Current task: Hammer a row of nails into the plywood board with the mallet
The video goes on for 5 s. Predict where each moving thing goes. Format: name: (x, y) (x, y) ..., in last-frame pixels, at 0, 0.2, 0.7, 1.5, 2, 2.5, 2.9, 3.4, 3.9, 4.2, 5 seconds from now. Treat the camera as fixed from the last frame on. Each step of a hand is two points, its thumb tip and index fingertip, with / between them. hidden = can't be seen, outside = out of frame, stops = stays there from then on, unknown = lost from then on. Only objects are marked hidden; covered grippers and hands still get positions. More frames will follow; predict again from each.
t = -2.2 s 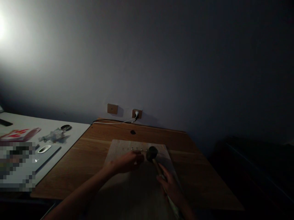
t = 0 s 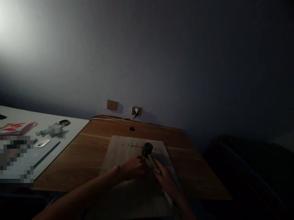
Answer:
mallet with black head and pale handle: (156, 169) (157, 170) (157, 169) (157, 170) (157, 170) (140, 159) (135, 157) (134, 157) (147, 169) (152, 174) (142, 175)
left hand: (146, 170)/(148, 172) (142, 165)/(145, 166) (123, 143)/(126, 143) (122, 143)/(123, 143) (121, 145)/(123, 144) (121, 145)/(125, 141) (122, 145)/(125, 137) (123, 145)/(125, 138) (122, 145)/(125, 139) (123, 145)/(125, 140) (117, 150)/(118, 152)
right hand: (153, 169)/(150, 158) (153, 170)/(151, 159) (153, 170)/(154, 161) (154, 170)/(154, 161) (152, 170)/(154, 161) (134, 157)/(134, 147) (130, 155)/(130, 145) (129, 157)/(129, 146) (143, 165)/(143, 158) (150, 168)/(146, 170) (149, 171)/(145, 167)

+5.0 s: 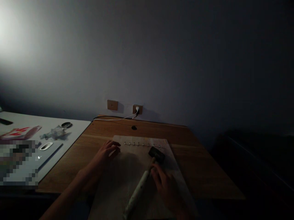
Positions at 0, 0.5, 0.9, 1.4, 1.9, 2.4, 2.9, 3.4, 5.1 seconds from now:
mallet with black head and pale handle: (146, 175) (199, 170) (199, 170) (199, 170) (199, 170) (199, 170) (141, 169) (157, 172) (156, 172)
plywood board: (139, 175) (140, 173) (160, 170) (187, 168) (182, 168) (143, 167) (136, 168) stops
small metal nail: (125, 144) (125, 144) (125, 144) (125, 144) (125, 144) (125, 144) (125, 144) (125, 144) (126, 136)
left hand: (119, 150)/(120, 152) (110, 172)/(113, 162) (135, 177)/(141, 170) (170, 187)/(173, 172) (164, 180)/(169, 172) (113, 168)/(119, 164) (118, 165)/(123, 157) (118, 165)/(123, 158) (126, 137)/(126, 136)
right hand: (152, 171)/(149, 166) (171, 175)/(167, 168) (189, 170)/(187, 167) (218, 171)/(219, 168) (218, 174)/(219, 171) (183, 175)/(182, 170) (145, 172)/(137, 164) (163, 171)/(154, 167) (149, 138)/(151, 139)

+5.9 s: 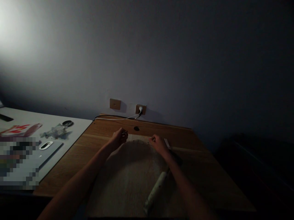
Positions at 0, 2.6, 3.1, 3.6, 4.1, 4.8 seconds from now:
mallet with black head and pale handle: (163, 177) (163, 177) (163, 177) (162, 178) (159, 174) (148, 169)
right hand: (149, 138)/(152, 141) (125, 132)/(121, 132) (139, 137)/(136, 132) (175, 184)/(161, 171) (169, 179)/(153, 170) (157, 174)/(144, 163)

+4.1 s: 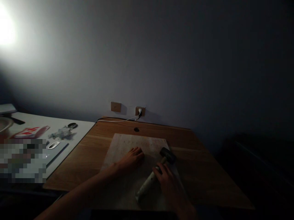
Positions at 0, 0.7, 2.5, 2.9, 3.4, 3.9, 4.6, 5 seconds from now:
mallet with black head and pale handle: (156, 172) (146, 167) (152, 171) (152, 171) (152, 171) (152, 171) (152, 172) (167, 175)
plywood board: (138, 169) (138, 169) (109, 158) (124, 161) (145, 172) (142, 170) stops
left hand: (143, 160)/(143, 159) (143, 159)/(143, 161) (78, 162)/(77, 159) (89, 173)/(98, 168) (119, 168)/(122, 161) (142, 163)/(142, 165) (126, 174)/(132, 174) (131, 161)/(134, 163)
right hand: (166, 176)/(152, 168) (155, 171)/(143, 162) (139, 170)/(137, 162) (157, 166)/(156, 160) (179, 169)/(179, 164) (157, 177)/(152, 165) (148, 171)/(146, 171) (165, 174)/(164, 172)

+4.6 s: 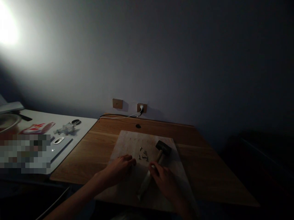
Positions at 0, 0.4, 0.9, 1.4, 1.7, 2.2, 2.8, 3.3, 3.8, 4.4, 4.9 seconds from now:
mallet with black head and pale handle: (153, 167) (169, 170) (178, 167) (184, 170) (183, 170) (183, 170) (182, 166) (179, 163) (177, 162) stops
left hand: (128, 169)/(133, 169) (133, 156)/(136, 159) (147, 144)/(149, 145) (159, 140)/(163, 140) (161, 143)/(165, 143) (161, 144)/(166, 143) (162, 144)/(166, 143) (162, 145)/(166, 141) stops
right hand: (150, 166)/(147, 166) (166, 170)/(165, 168) (173, 167)/(174, 160) (181, 165)/(178, 169) (181, 166)/(179, 170) (179, 165)/(179, 169) (178, 164)/(180, 158) (173, 158)/(174, 156) (171, 159)/(173, 155) stops

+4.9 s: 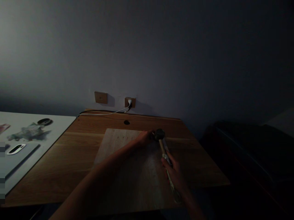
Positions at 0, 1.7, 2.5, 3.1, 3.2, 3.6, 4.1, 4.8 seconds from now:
mallet with black head and pale handle: (165, 158) (167, 161) (167, 158) (160, 156) (160, 156) (160, 155) (158, 156) (163, 169)
left hand: (152, 141)/(155, 135) (145, 138)/(149, 138) (144, 139)/(148, 138) (145, 138)/(149, 134) (146, 138)/(149, 134) (144, 139)/(149, 135) (146, 139)/(149, 133) (131, 147)/(133, 148)
right hand: (162, 157)/(161, 151) (164, 158)/(164, 152) (163, 156)/(162, 151) (156, 153)/(157, 147) (156, 154)/(157, 147) (156, 153)/(156, 147) (154, 154)/(155, 148) (160, 171)/(159, 163)

